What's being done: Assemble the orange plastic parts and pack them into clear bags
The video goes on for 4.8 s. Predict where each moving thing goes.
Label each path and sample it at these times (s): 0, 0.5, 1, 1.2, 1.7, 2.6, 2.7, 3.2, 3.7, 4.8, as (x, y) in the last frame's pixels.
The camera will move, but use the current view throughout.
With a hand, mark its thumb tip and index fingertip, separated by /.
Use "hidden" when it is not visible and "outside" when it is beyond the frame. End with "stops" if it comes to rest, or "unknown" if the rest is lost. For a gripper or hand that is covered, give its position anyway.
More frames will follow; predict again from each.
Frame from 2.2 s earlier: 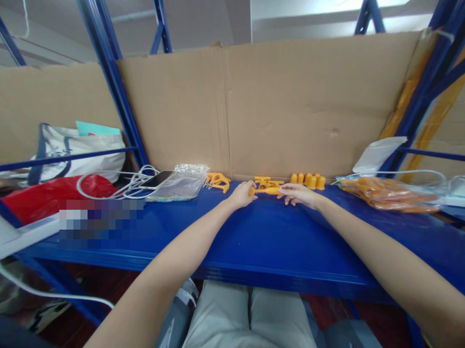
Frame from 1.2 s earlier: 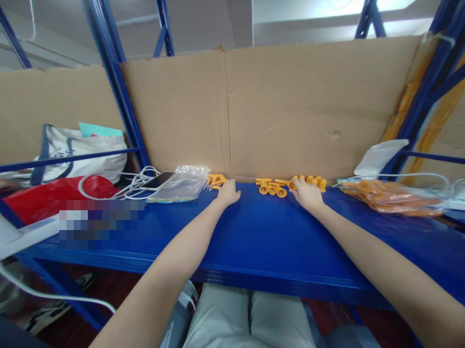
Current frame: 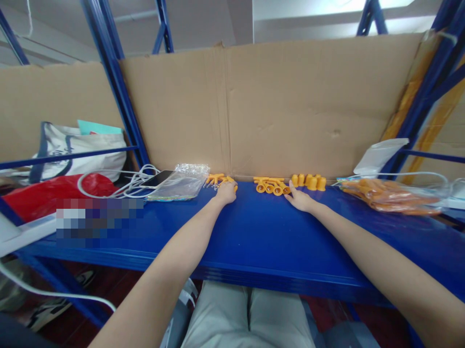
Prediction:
orange handle with rod: (227, 181) (231, 181) (226, 169) (220, 164) (224, 162) (249, 194) stops
left hand: (232, 192)/(237, 185) (234, 194)/(238, 187) (227, 172)/(227, 159) (223, 168)/(221, 154) (226, 166)/(225, 154) (245, 196)/(246, 193) (245, 196)/(246, 193) stops
right hand: (284, 193)/(287, 181) (285, 194)/(287, 182) (285, 194)/(286, 182) (285, 194)/(287, 182) (285, 194)/(286, 182) (284, 194)/(286, 182) (284, 194)/(285, 182) (300, 187)/(303, 175) (311, 187)/(312, 175) (304, 185)/(301, 180)

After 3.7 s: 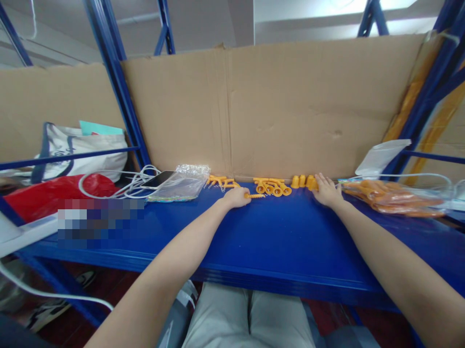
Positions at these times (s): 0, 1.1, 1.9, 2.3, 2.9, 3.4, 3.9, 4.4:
orange plastic barrel cap: (312, 183) (307, 187) (297, 190) (291, 194) (282, 196) (278, 196) stops
right hand: (312, 188)/(313, 176) (305, 186)/(302, 181) (293, 195)/(295, 192) (293, 197)/(291, 191) (283, 200)/(281, 195) (279, 198)/(275, 196) (278, 196)/(271, 190) (276, 198)/(272, 187)

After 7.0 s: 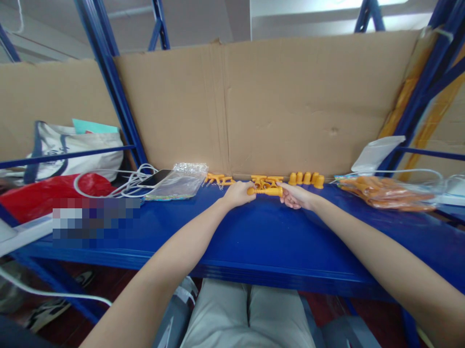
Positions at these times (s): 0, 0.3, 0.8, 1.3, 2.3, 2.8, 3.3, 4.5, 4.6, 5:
orange handle with rod: (254, 191) (254, 191) (263, 169) (274, 178) stops
orange plastic barrel cap: (275, 191) (274, 191) (282, 173) (283, 180) hidden hidden hidden (285, 186) (285, 186) (290, 181)
clear bag with printed header: (178, 182) (178, 182) (178, 182) (178, 182) (178, 182) (180, 179) (192, 167) (246, 184) (251, 185) (250, 188)
left hand: (252, 195)/(254, 190) (253, 195)/(254, 189) (252, 187)/(250, 168) (251, 192)/(254, 184) (230, 179)/(232, 178) (196, 189)/(190, 186) (207, 177)/(205, 169) unknown
right hand: (277, 180)/(280, 200) (277, 180)/(277, 199) (283, 171)/(285, 173) (283, 184)/(281, 176) (279, 190)/(277, 184) (281, 191)/(278, 184) (282, 191)/(278, 183) (284, 190)/(282, 187) (286, 188)/(284, 184) (292, 182)/(289, 177)

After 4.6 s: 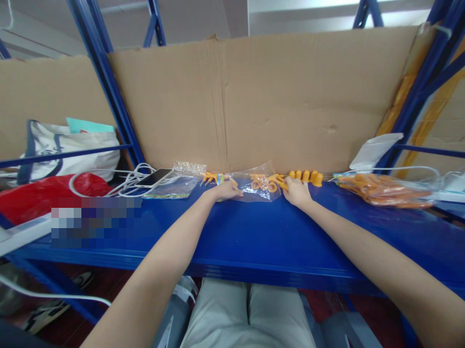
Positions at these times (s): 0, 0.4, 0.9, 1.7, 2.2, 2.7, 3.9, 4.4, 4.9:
orange handle with rod: (275, 178) (275, 176) (264, 184) (266, 197) (266, 195) (268, 197) (250, 198) stops
orange plastic barrel cap: (284, 185) (289, 179) (285, 179) (283, 189) (283, 188) (285, 190) (269, 196) stops
clear bag with printed header: (250, 184) (249, 186) (245, 189) (235, 189) (232, 190) (229, 191) (246, 193) (252, 193) (268, 193)
left hand: (243, 194)/(236, 200) (240, 191)/(235, 196) (234, 186)/(234, 191) (252, 192)/(250, 195) (264, 201)/(253, 205) (264, 199)/(251, 204) (256, 180)/(253, 186) (222, 194)/(218, 198) (240, 193)/(239, 195)
right hand: (285, 186)/(283, 183) (290, 180)/(287, 175) (280, 182)/(277, 177) (283, 189)/(277, 187) (283, 189)/(277, 185) (284, 188)/(280, 185) (267, 192)/(266, 190) stops

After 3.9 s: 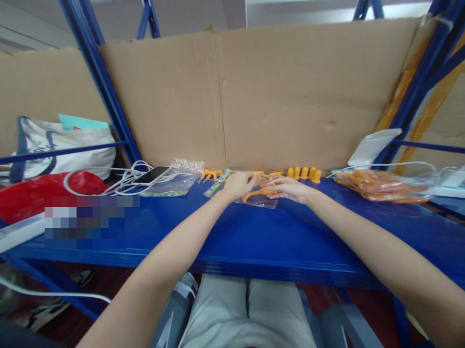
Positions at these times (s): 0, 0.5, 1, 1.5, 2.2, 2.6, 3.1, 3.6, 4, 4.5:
orange handle with rod: (248, 195) (248, 194) (246, 193) (242, 193) (238, 195) (234, 198) hidden hidden hidden hidden
orange plastic barrel cap: (267, 192) (266, 191) (264, 193) (260, 194) (257, 200) (255, 202) (241, 199) stops
clear bag with printed header: (244, 189) (251, 189) (267, 190) (266, 188) (265, 192) (262, 193) (258, 195) (251, 191) stops
left hand: (254, 176)/(251, 183) (220, 191)/(217, 195) (238, 190)/(238, 192) (235, 189)/(235, 190) (229, 183)/(229, 187) (238, 183)/(241, 180) (248, 183)/(246, 176) (240, 180)/(236, 175) stops
right hand: (265, 189)/(265, 186) (266, 190)/(265, 186) (266, 190)/(265, 188) (263, 199)/(264, 195) (262, 202)/(254, 198) (258, 202)/(252, 198) (253, 205)/(246, 199) (290, 174)/(285, 172) (286, 183)/(288, 179) unknown

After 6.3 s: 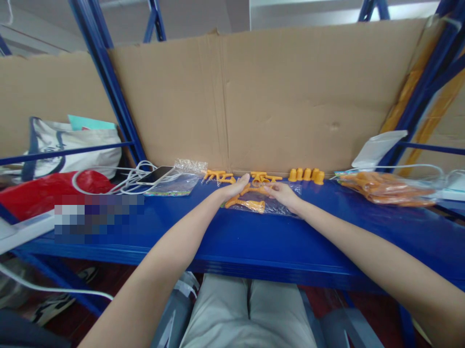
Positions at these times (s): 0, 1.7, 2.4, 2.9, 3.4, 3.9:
assembled orange plastic toy: (272, 180) (272, 180) (272, 180) (272, 180) (277, 188) (289, 191)
right hand: (260, 187)/(260, 188) (263, 191)/(262, 189) (283, 187)/(275, 179) (277, 191)/(268, 183) (278, 190)/(270, 188) (289, 193)/(294, 193)

